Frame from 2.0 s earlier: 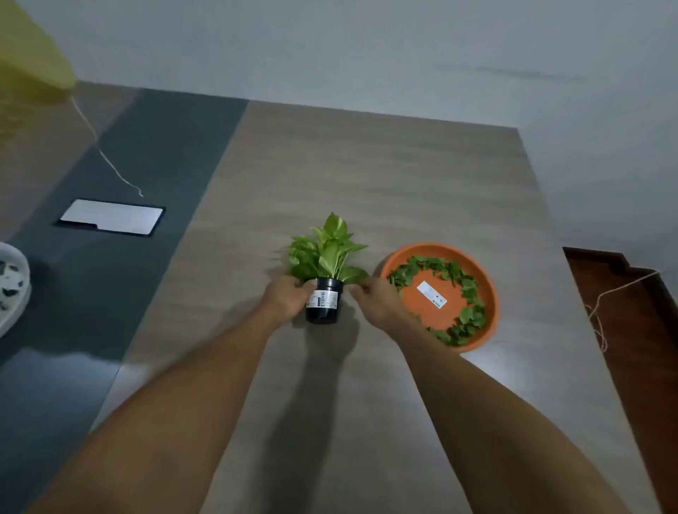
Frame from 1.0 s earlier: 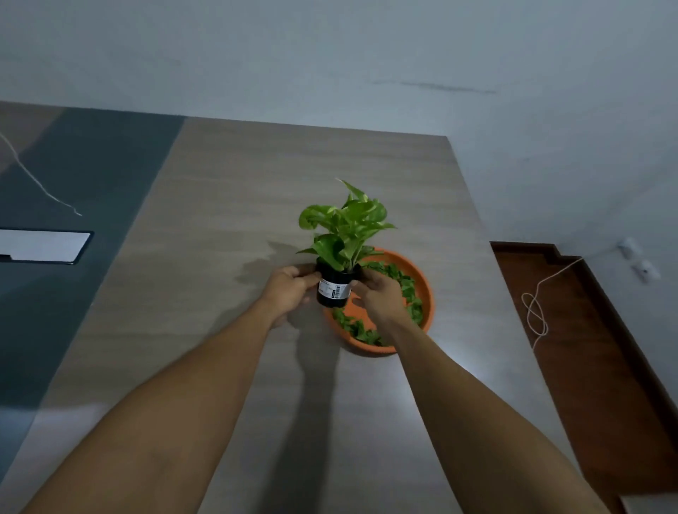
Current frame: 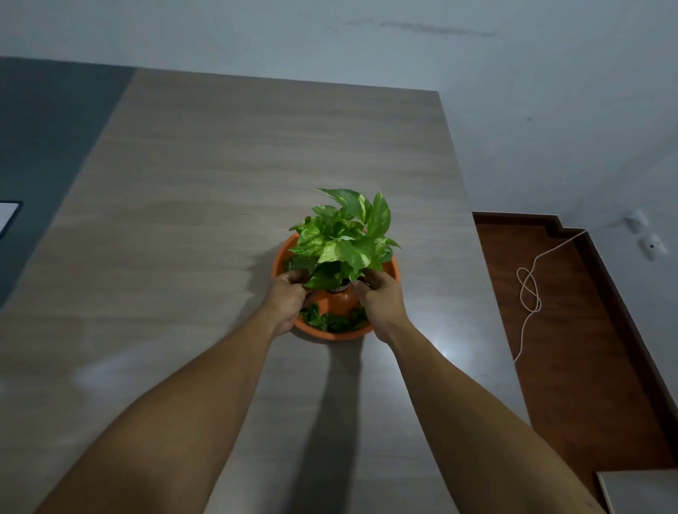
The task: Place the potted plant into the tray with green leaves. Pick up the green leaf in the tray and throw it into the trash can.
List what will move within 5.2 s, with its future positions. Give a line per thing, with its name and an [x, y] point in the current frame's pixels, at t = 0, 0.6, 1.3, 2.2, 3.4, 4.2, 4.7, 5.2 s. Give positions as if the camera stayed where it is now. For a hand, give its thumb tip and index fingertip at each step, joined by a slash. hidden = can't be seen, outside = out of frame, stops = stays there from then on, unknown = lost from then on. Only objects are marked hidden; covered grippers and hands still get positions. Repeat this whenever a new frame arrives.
large bunch of green leaves: [355, 319] [355, 319] [355, 319] [353, 311] [362, 297] [471, 375] outside outside
small bunch of green leaves: [314, 317] [314, 317] [314, 317] [321, 316] [311, 301] [403, 340] [582, 433] [615, 501]
left hand: [315, 291]/[320, 277] [305, 321]/[297, 310] [326, 317]/[306, 306] [337, 328]/[319, 299] [323, 298]/[315, 304] [406, 344]/[403, 336] [585, 434]/[581, 426] [618, 506]/[612, 496]
right hand: [356, 284]/[352, 271] [385, 323]/[381, 316] [367, 305]/[370, 299] [343, 320]/[355, 297] [362, 301]/[362, 295] [455, 364]/[459, 360] [618, 453]/[633, 451] [647, 509]/[648, 501]

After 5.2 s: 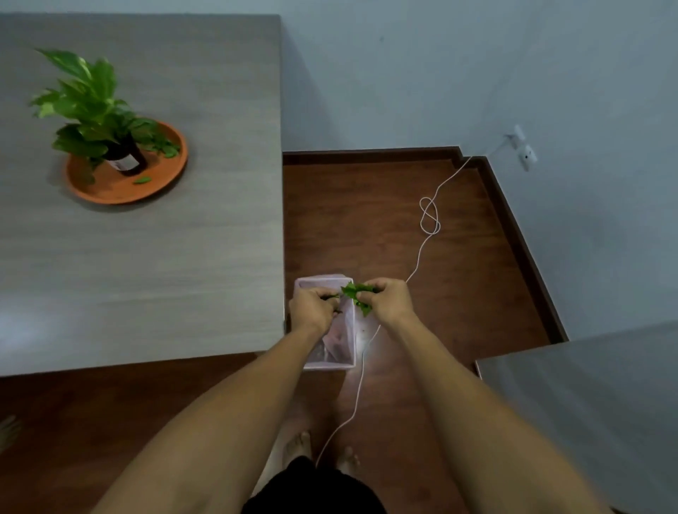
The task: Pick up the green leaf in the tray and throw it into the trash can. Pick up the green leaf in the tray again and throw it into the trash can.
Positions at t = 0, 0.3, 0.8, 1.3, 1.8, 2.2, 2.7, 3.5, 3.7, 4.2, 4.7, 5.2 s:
large bunch of green leaves: [358, 296] [350, 321] [323, 346] [321, 352] stops
small bunch of green leaves: [332, 298] [327, 327] [316, 343] hidden hidden hidden hidden hidden hidden hidden hidden hidden
green leaf scraps: [89, 178] [89, 178] [89, 178] [89, 178] [89, 178] [89, 178] [89, 178] [89, 178] [99, 183] [124, 195] [131, 196] [124, 186]
left hand: [336, 302]/[336, 298] [329, 334]/[330, 328] [314, 339]/[315, 335] [322, 336]/[322, 332] [329, 300]/[327, 292] [255, 265]/[248, 257] [95, 199]/[100, 197] [80, 181]/[79, 183] [99, 185]/[88, 189] [106, 185]/[110, 179] [118, 190]/[117, 184] [103, 175]/[109, 176]
right hand: [358, 301]/[358, 294] [353, 325]/[352, 323] [332, 342]/[327, 334] [348, 335]/[343, 330] [378, 305]/[371, 301] [328, 263]/[322, 260] [183, 199]/[184, 196] [113, 186]/[121, 178] [116, 192]/[128, 177] [134, 187]/[133, 192] [134, 187]/[138, 189] [146, 176]/[150, 177]

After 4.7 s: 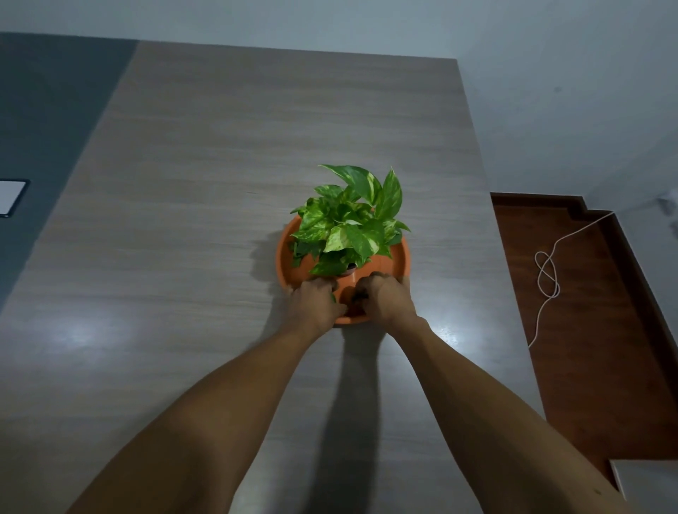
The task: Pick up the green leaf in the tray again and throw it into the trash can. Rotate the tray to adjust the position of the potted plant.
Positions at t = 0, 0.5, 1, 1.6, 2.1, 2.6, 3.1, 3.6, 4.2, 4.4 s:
green leaf piece: [359, 296] [364, 285] [406, 310] [594, 410] [653, 494] [543, 467] hidden hidden hidden hidden
green leaf scraps: [334, 296] [327, 284] [357, 307] [540, 388] [594, 472] [498, 452] hidden hidden hidden hidden
left hand: [347, 307]/[338, 293] [330, 286]/[334, 286] [363, 320]/[366, 320] [573, 422]/[589, 427] outside [516, 476]/[522, 472] [507, 463]/[504, 450] outside/[652, 498] [507, 432]/[493, 403] [399, 378]/[390, 353]
right hand: [357, 299]/[356, 298] [372, 287]/[369, 283] [412, 318]/[409, 320] [614, 429]/[608, 429] outside [554, 483]/[550, 487] [541, 470]/[533, 466] outside [590, 423]/[574, 407] [494, 377]/[481, 358]

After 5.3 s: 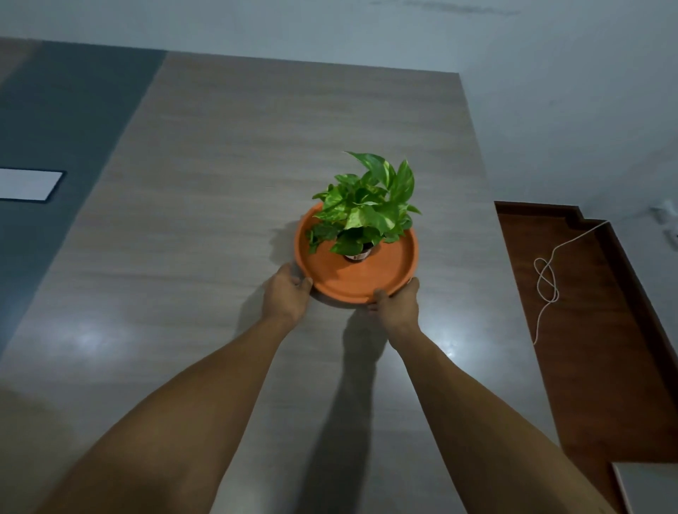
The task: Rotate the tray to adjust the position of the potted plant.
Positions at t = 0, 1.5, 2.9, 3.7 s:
green plant in black pot: [363, 210] [345, 240] [339, 245] [339, 245]
round orange tray: [357, 250] [342, 274] [338, 280] [337, 279]
bunch of green leaf pieces: hidden [317, 296] [317, 296] [332, 313]
left hand: [308, 278]/[297, 274] [290, 293]/[288, 285] [292, 293]/[278, 277] [336, 324]/[323, 288]
right hand: [381, 290]/[397, 280] [396, 293]/[396, 287] [390, 299]/[391, 287] [340, 326]/[345, 282]

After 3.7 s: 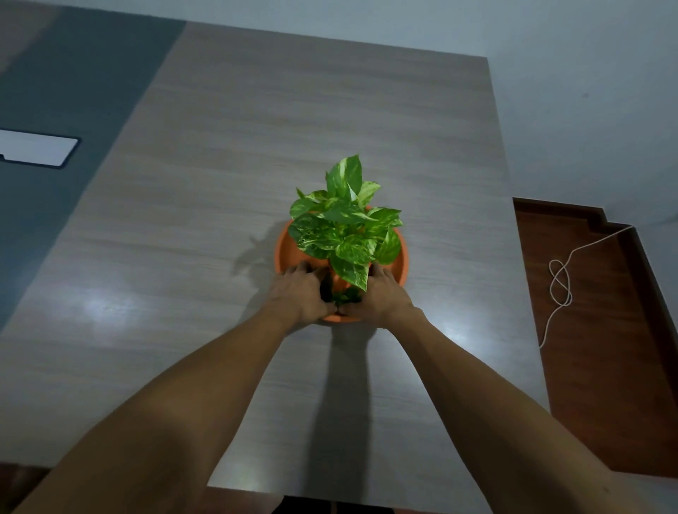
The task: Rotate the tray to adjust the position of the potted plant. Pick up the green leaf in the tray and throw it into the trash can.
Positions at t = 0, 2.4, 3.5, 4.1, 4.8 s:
bunch of green leaf pieces: [352, 294] [372, 280] [642, 459] outside [498, 437]
bunch of green leaf pieces: [326, 290] [307, 276] [567, 439] [648, 491] [485, 433]
left hand: [337, 308]/[327, 271] [305, 275]/[314, 261] [524, 403]/[535, 405] [630, 487]/[637, 485] [492, 441]/[492, 432]
right hand: [341, 310]/[350, 267] [380, 282]/[368, 278] [572, 408]/[564, 408] [662, 491]/[656, 494] [501, 444]/[493, 432]

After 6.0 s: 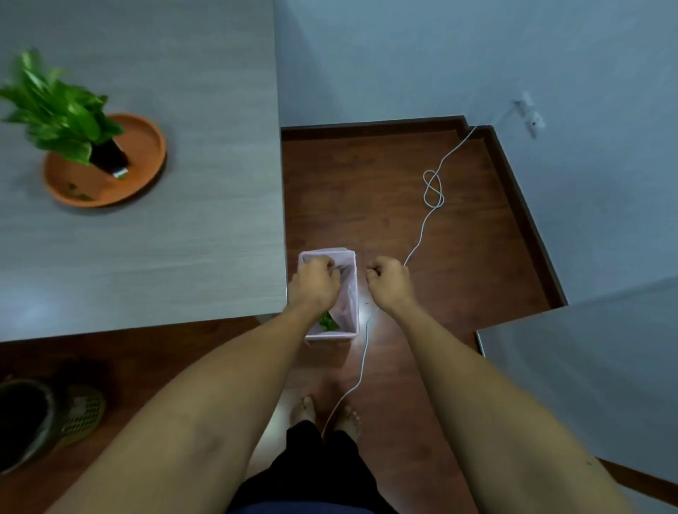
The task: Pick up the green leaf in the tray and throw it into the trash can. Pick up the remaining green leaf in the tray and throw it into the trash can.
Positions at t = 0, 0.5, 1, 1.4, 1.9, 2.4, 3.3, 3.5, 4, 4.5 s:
small green leaf piece: [72, 187] [72, 187] [72, 187] [72, 187] [69, 183] [66, 179] [58, 176] [61, 179] [128, 197] [266, 228]
small green leaf piece: [84, 197] [84, 197] [84, 197] [84, 197] [84, 197] [84, 197] [78, 181] [97, 183] [166, 197] [302, 230]
left hand: [336, 270]/[335, 265] [254, 237]/[250, 229] [85, 200]/[96, 198] [13, 184]/[27, 183] [49, 183]/[56, 185] [49, 176]/[57, 181] [46, 170]/[55, 171] [47, 173]/[59, 173] [116, 193]/[121, 195] [267, 227]/[269, 225]
right hand: [374, 275]/[368, 276] [310, 234]/[306, 234] [166, 188]/[166, 188] [86, 188]/[93, 182] [98, 172]/[105, 159] [91, 185]/[94, 189] [68, 175]/[85, 189] [97, 188]/[98, 188] [172, 202]/[167, 202] [307, 229]/[301, 233]

